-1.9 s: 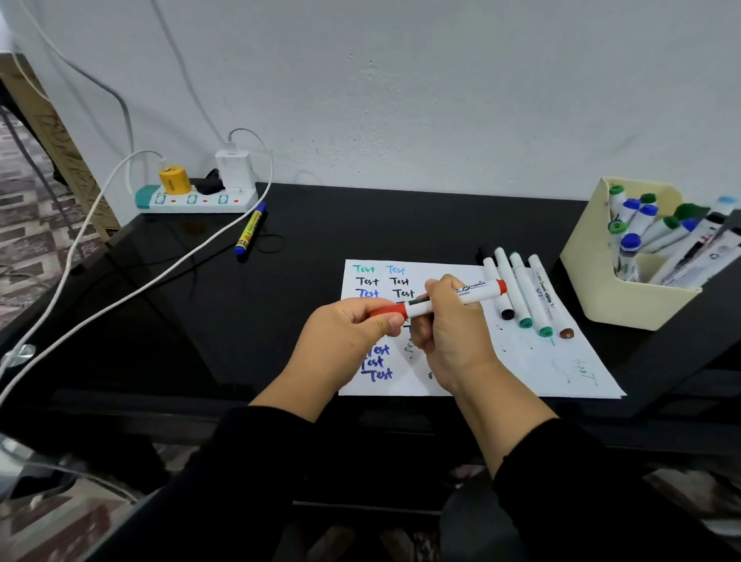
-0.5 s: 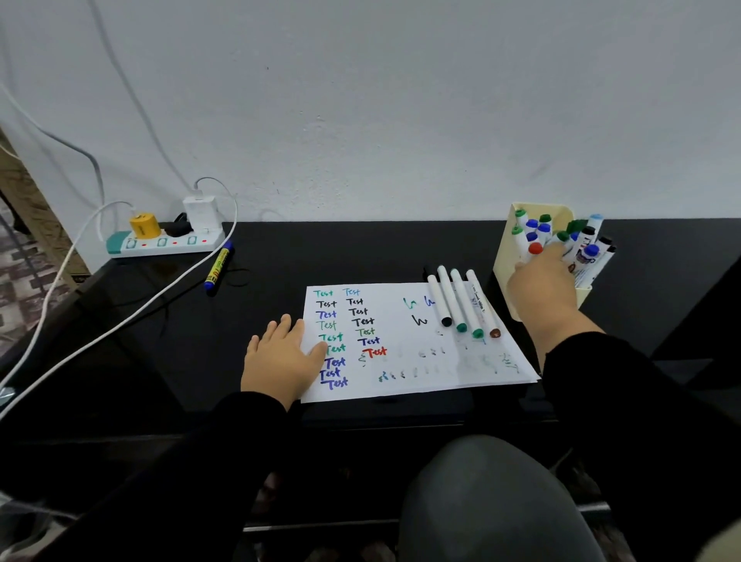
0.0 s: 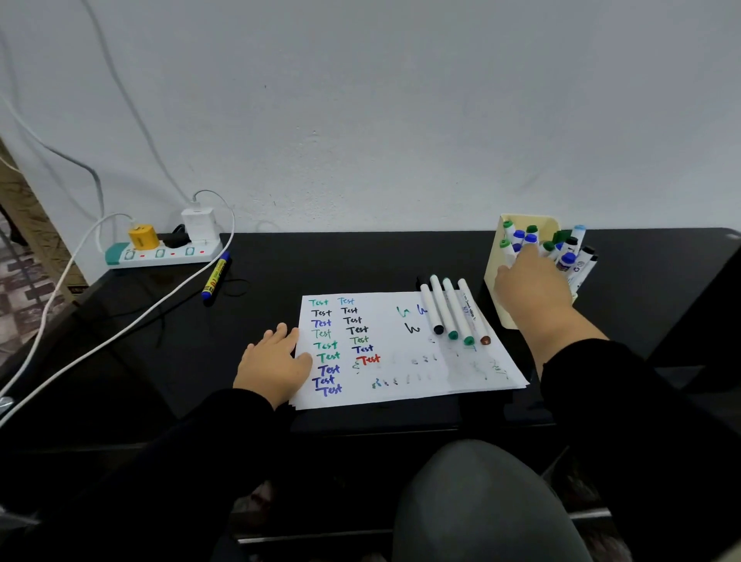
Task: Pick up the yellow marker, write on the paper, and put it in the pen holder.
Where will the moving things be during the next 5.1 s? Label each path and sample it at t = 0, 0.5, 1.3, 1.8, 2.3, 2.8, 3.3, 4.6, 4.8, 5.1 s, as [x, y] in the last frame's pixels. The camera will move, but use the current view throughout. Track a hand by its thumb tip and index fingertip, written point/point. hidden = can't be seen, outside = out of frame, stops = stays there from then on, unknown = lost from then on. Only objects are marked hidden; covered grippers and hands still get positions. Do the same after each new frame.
yellow marker with blue cap: [215, 276] [215, 276] [209, 274] [236, 263] [328, 297] [357, 314] [361, 312] [406, 308] [418, 330] [412, 340]
left hand: [305, 346]/[294, 322] [235, 345]/[214, 323] [228, 344]/[194, 316] [227, 347]/[194, 321] [287, 334]/[271, 307] [326, 337]/[321, 315] [342, 337]/[341, 338] [328, 348]/[321, 334] [323, 362]/[320, 343] [323, 363]/[322, 347]
right hand: [508, 268]/[528, 252] [430, 260]/[435, 257] [228, 274]/[193, 266] [236, 267]/[239, 257] [345, 281]/[339, 290] [343, 297]/[348, 321] [354, 302]/[366, 318] [381, 298]/[381, 309] [386, 323]/[412, 335] [382, 335]/[405, 346]

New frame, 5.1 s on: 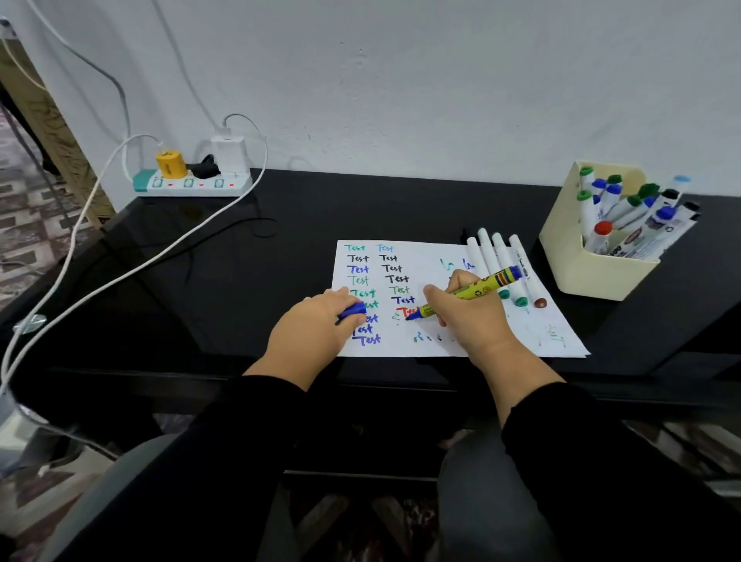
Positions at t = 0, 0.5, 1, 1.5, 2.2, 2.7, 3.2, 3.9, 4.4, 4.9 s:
yellow marker with blue cap: [467, 293] [464, 295] [470, 294] [477, 294] [487, 280] [461, 280] [445, 279] [443, 273] [560, 250] [581, 214]
left hand: [361, 311]/[359, 295] [361, 311]/[359, 293] [362, 311]/[358, 291] [362, 311]/[358, 289] [368, 309]/[366, 287] [394, 307]/[393, 280] [403, 300]/[402, 283] [396, 298]/[379, 256] [375, 307]/[356, 276] [368, 303]/[347, 272]
right hand: [428, 286]/[455, 300] [429, 292]/[456, 300] [437, 295]/[460, 300] [444, 295]/[465, 299] [449, 275]/[473, 285] [424, 266]/[453, 284] [418, 263]/[440, 282] [419, 249]/[426, 275] [544, 248]/[564, 226] [577, 227]/[596, 228]

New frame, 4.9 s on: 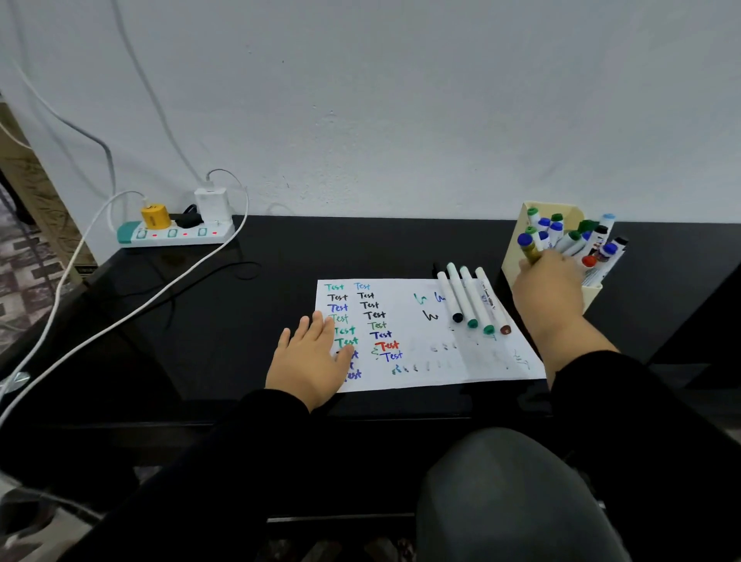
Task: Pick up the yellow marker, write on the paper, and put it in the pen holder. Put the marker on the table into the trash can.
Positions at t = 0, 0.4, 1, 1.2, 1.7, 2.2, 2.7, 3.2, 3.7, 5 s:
yellow marker with blue cap: [530, 249] [543, 243] [542, 262] stops
bunch of four white markers: [472, 298] [472, 298] [472, 298] [472, 298] [469, 292] [455, 301] [458, 309] [457, 313] [459, 315] [447, 314]
right hand: [529, 260]/[546, 260] [538, 270]/[572, 239] [528, 279]/[563, 280] [496, 291]/[512, 301] [435, 295]/[480, 287] [467, 314]/[461, 291] [462, 325]/[477, 294] [452, 323]/[472, 292] [461, 327]/[463, 294] [451, 330]/[451, 315]

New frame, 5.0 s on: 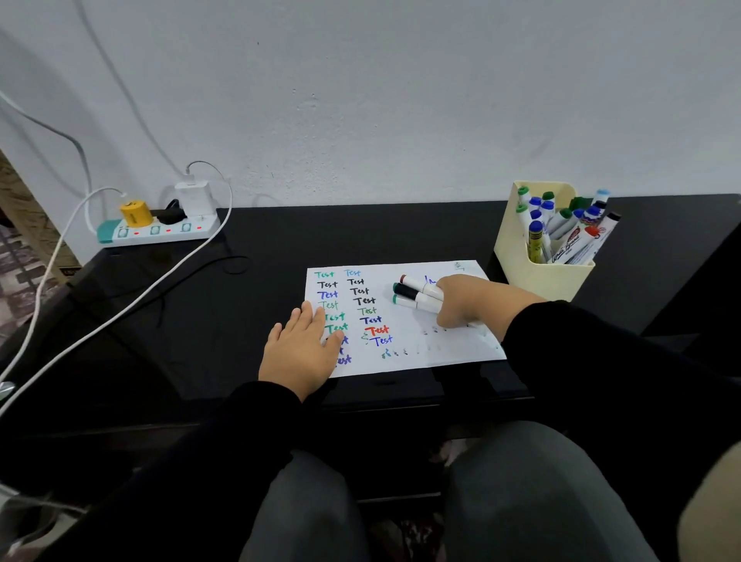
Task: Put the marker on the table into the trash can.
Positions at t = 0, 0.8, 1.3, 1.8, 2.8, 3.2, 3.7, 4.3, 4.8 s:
bunch of four white markers: [440, 300] [491, 320] [660, 372] outside outside outside hidden hidden hidden
left hand: [337, 326]/[319, 301] [391, 323]/[379, 316] [630, 401]/[597, 385] outside outside [740, 385]/[726, 358] [547, 336]/[541, 305] [354, 375]/[305, 307] [347, 368]/[304, 308]
right hand: [445, 316]/[444, 301] [499, 338]/[495, 315] [674, 399]/[652, 373] outside outside outside [606, 354]/[602, 343] [482, 364]/[499, 291] [478, 352]/[501, 294]

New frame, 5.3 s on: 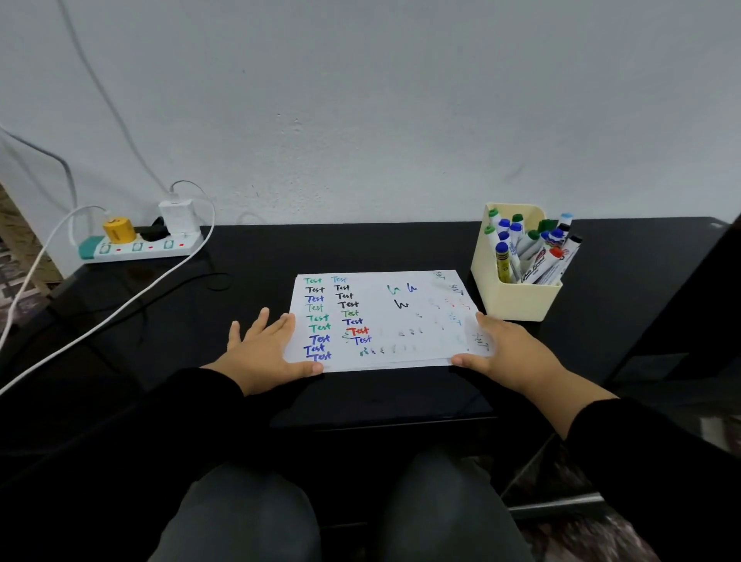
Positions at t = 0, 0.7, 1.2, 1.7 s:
right hand: [447, 354]/[477, 307] [467, 338]/[490, 308] [484, 298]/[570, 285] [488, 292]/[560, 286]

